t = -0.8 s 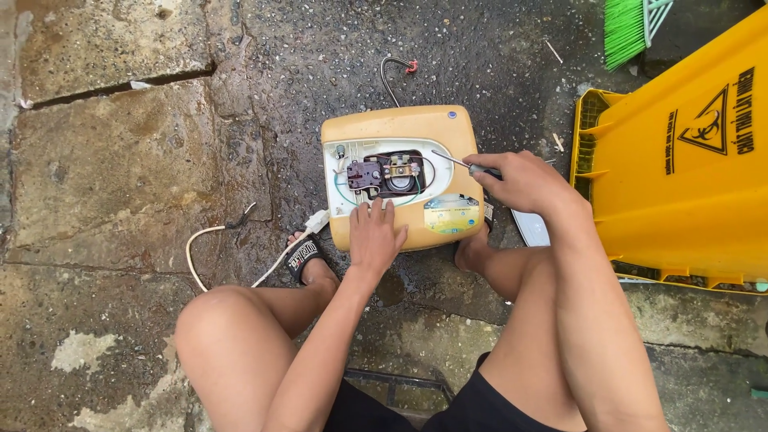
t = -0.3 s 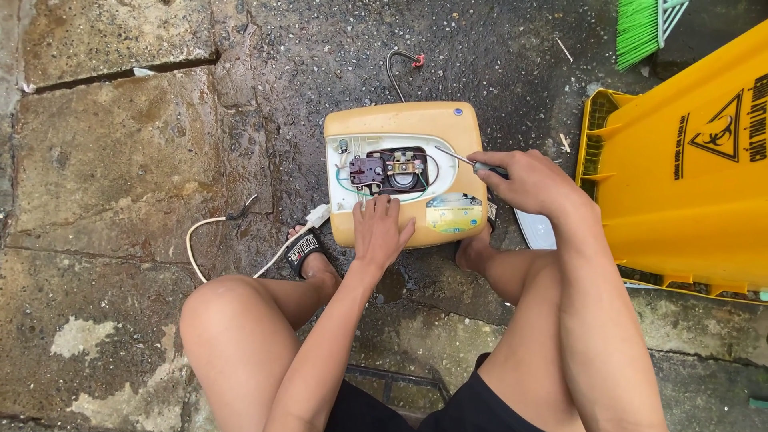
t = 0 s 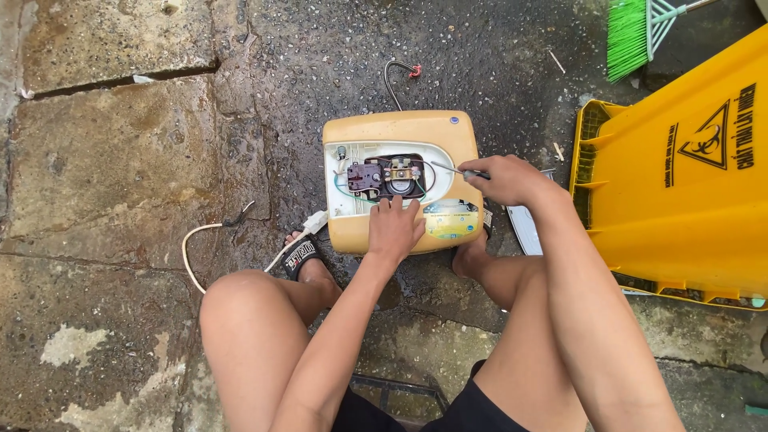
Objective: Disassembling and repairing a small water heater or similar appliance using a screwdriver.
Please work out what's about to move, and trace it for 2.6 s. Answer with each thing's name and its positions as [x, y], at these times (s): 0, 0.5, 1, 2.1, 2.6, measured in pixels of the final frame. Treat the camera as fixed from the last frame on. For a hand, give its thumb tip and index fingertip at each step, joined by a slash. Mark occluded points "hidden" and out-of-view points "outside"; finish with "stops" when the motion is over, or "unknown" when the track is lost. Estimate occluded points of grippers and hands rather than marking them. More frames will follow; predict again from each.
screwdriver: [461, 172] [512, 142] [605, 162] [538, 235] [547, 224]
left hand: [423, 220]/[412, 205] [424, 225]/[419, 206] [406, 225]/[407, 206] [420, 251]/[404, 209] [418, 250]/[403, 210]
right hand: [471, 176]/[461, 166] [524, 153]/[514, 136] [617, 182]/[607, 161] [527, 248]/[540, 233] [543, 238]/[560, 224]

